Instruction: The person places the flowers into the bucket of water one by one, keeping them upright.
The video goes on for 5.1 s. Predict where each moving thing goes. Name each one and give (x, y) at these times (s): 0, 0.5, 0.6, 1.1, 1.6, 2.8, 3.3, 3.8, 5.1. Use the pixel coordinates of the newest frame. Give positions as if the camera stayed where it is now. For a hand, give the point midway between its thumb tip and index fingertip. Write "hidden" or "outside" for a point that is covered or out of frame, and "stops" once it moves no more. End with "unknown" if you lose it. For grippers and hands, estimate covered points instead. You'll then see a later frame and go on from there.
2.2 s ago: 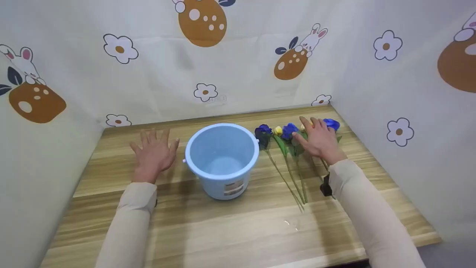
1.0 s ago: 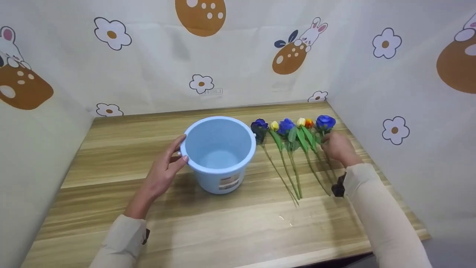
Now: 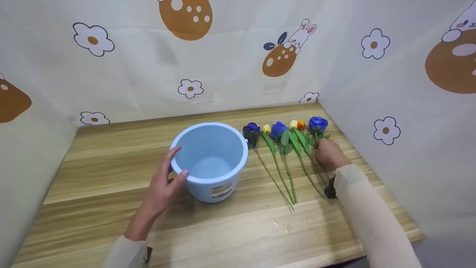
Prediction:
bright blue rose: (318, 140) (320, 141) (321, 141) (322, 141) (323, 136) (294, 121) (282, 115) (270, 110) (243, 103)
right hand: (314, 152) (318, 158) (319, 158) (321, 155) (317, 148) (291, 125) (280, 119) (271, 111) (246, 104)

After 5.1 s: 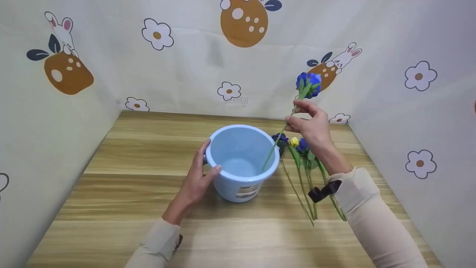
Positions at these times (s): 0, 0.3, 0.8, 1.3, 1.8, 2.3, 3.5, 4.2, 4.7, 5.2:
bright blue rose: (295, 109) (287, 111) (278, 115) (262, 116) (248, 117) (234, 118) (220, 128) stops
right hand: (286, 113) (279, 116) (267, 124) (252, 130) (239, 134) (228, 137) (217, 147) (215, 149) (216, 150) (224, 149)

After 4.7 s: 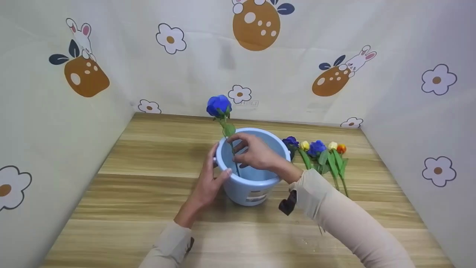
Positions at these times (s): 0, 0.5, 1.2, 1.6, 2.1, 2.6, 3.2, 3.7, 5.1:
right hand: (227, 153) (235, 152) (258, 141) (281, 133) (303, 141) (318, 150) (332, 163) (337, 169) (330, 185)

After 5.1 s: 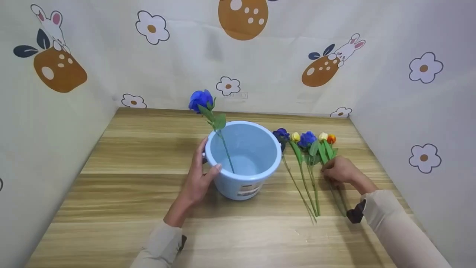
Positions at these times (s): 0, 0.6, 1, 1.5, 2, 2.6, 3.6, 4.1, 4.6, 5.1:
pale yellow tulip: (327, 161) (327, 161) (327, 159) (325, 153) (321, 148) (314, 144) (308, 135) (301, 129) (294, 125) (287, 122)
right hand: (321, 175) (321, 172) (322, 169) (319, 161) (314, 155) (307, 146) (301, 132) (295, 126) (289, 124) (280, 126)

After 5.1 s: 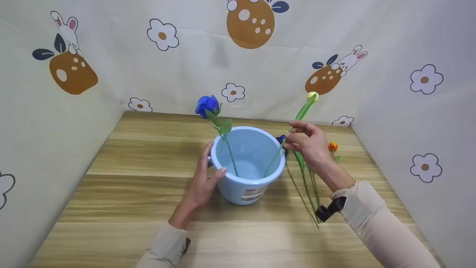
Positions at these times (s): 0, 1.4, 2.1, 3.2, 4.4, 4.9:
pale yellow tulip: (294, 127) (262, 126) (248, 127) (237, 133) (233, 135) (233, 134)
right hand: (284, 132) (253, 145) (243, 151) (235, 158) (234, 162) (246, 152)

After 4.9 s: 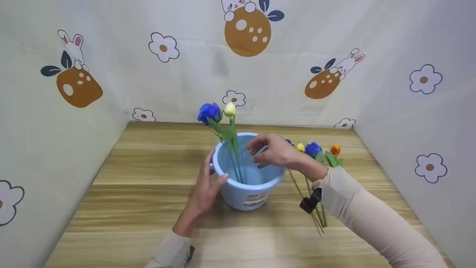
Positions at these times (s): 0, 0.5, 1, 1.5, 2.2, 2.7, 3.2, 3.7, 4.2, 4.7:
orange tulip: (335, 164) (335, 164) (335, 164) (335, 164) (335, 164) (335, 164) (335, 164) (344, 166) (346, 165) (349, 165)
right hand: (248, 158) (269, 146) (292, 147) (316, 155) (330, 167) (333, 176) (337, 183) (334, 185) stops

